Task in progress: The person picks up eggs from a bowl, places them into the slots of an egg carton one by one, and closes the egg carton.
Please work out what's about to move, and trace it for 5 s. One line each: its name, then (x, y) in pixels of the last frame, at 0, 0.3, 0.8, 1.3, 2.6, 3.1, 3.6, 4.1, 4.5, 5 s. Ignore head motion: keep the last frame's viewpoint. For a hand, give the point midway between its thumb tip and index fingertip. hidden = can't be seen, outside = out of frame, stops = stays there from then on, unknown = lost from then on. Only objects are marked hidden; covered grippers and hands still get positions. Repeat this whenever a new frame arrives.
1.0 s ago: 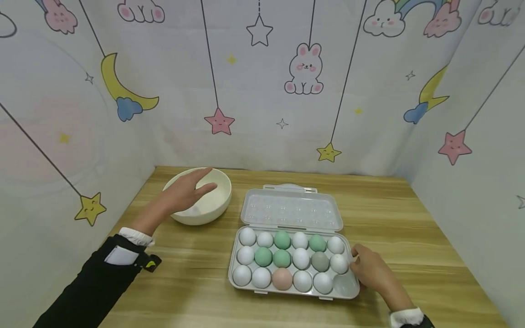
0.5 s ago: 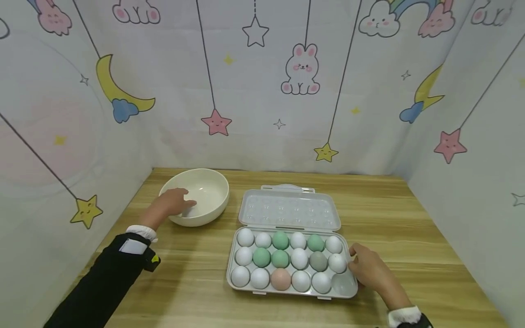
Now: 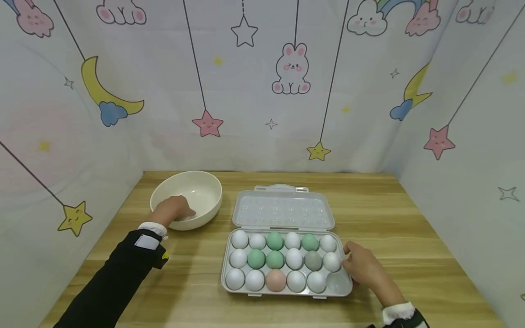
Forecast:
white egg: hidden hidden (184, 205) (193, 180) (324, 259) (337, 276) (338, 279) stops
left hand: (186, 213) (186, 214) (188, 196) (197, 174) (327, 256) (339, 273) (338, 275) (339, 274) (328, 266) (283, 238)
right hand: (337, 258) (338, 257) (337, 258) (338, 258) (338, 258) (337, 257) (337, 257) (336, 259) (334, 253) (329, 233)

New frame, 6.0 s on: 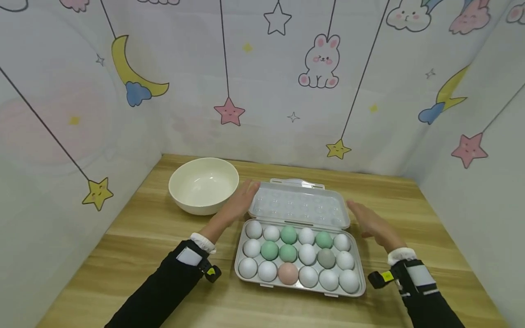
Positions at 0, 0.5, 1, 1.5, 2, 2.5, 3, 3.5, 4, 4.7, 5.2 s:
plastic egg carton with hinged lid: (299, 239) (299, 239) (300, 238) (301, 233) (304, 231) (305, 239) (304, 252) (305, 255) (301, 258) stops
left hand: (251, 179) (252, 171) (255, 175) (256, 165) (257, 160) (260, 179) (264, 214) (268, 246) (265, 263) (265, 268) (265, 269)
right hand: (345, 201) (340, 194) (333, 195) (341, 184) (351, 176) (349, 189) (340, 218) (333, 249) (328, 274) (327, 279) (327, 282)

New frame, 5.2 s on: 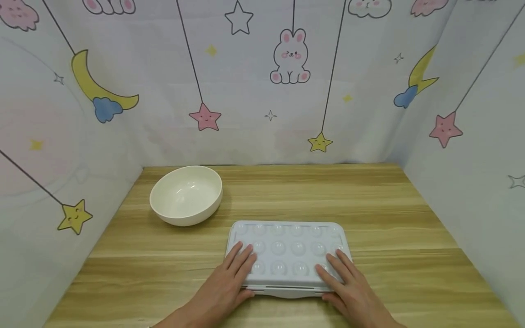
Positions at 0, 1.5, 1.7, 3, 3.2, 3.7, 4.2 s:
plastic egg carton with hinged lid: (288, 258) (288, 242) (288, 242) (288, 241) (288, 240) (288, 241) hidden
left hand: (251, 272) (254, 257) (254, 255) stops
right hand: (312, 278) (313, 261) stops

